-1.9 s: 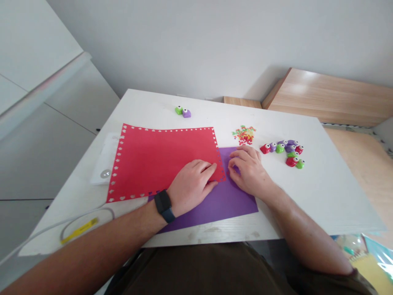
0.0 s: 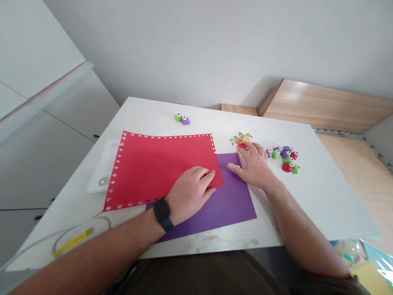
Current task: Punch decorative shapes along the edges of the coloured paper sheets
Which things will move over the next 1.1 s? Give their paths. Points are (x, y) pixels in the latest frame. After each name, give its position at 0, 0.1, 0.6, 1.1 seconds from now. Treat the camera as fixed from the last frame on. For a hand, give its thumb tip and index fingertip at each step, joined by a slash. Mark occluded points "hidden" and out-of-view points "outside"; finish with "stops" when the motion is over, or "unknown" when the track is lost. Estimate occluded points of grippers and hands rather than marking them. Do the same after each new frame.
right hand: (228, 166)/(236, 151) (229, 166)/(237, 149) (241, 155)/(242, 147) (268, 141)/(248, 142)

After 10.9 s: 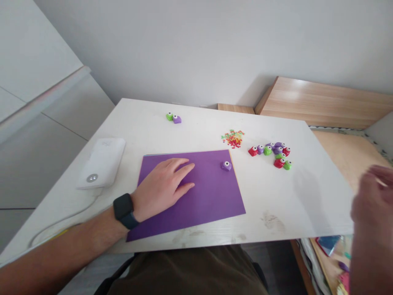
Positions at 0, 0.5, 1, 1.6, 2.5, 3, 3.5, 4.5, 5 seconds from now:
small purple craft punch: (227, 166) (227, 166) (227, 164) (235, 160) (239, 158) (248, 156) (258, 152) stops
small purple craft punch: (177, 120) (177, 120) (177, 120) (177, 120) (177, 120) (177, 120) (177, 120) (177, 120) (191, 120)
left hand: (192, 183)/(195, 167) (180, 167)/(176, 151) (179, 168)/(174, 154) (179, 169)/(175, 156) (180, 171)/(175, 158) stops

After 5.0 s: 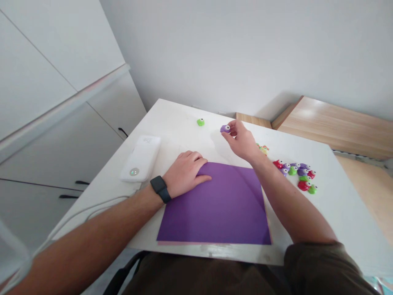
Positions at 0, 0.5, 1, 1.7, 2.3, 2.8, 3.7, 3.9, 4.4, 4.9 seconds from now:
small purple craft punch: (225, 129) (258, 169) (261, 170) (270, 165) (267, 169) (263, 169) (262, 172) (263, 173) (263, 172) (274, 180)
stack of coloured paper with purple top sheet: (214, 202) (214, 202) (216, 203) (217, 207) (217, 203) (217, 204) (215, 207) (214, 208) (213, 207) (208, 214)
left hand: (212, 178)/(208, 165) (212, 177)/(208, 166) (213, 177)/(208, 166) (211, 171)/(209, 168) (209, 166)/(207, 166) (210, 166)/(207, 166) (226, 170)/(223, 161) (241, 172)/(239, 164) (241, 169)/(238, 170) (243, 178)/(238, 168)
right hand: (224, 134)/(226, 129) (255, 173)/(258, 165) (257, 175)/(260, 167) (266, 169)/(268, 160) (266, 170)/(264, 164) (264, 171)/(261, 164) (262, 174)/(262, 167) (262, 175)/(261, 168) (261, 173)/(261, 167) (272, 168)/(272, 174)

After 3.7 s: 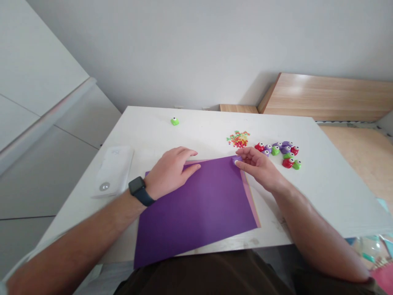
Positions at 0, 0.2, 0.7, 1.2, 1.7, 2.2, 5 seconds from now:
small purple craft punch: (237, 160) (237, 160) (239, 159) (252, 165) (251, 160) (260, 162) (249, 171)
stack of coloured paper with purple top sheet: (195, 205) (195, 206) (196, 204) (194, 212) (196, 216) (200, 195) (198, 179)
left hand: (201, 165)/(198, 157) (218, 164)/(216, 156) (220, 161)/(217, 162) (224, 169)/(218, 161) (224, 174)/(219, 168) (208, 160)/(200, 151) (174, 165)/(173, 162)
right hand: (235, 162)/(238, 155) (236, 163)/(237, 155) (237, 161)/(238, 154) (248, 153)/(250, 159) (239, 157)/(239, 160) (243, 163)/(244, 166) (238, 169)/(243, 175)

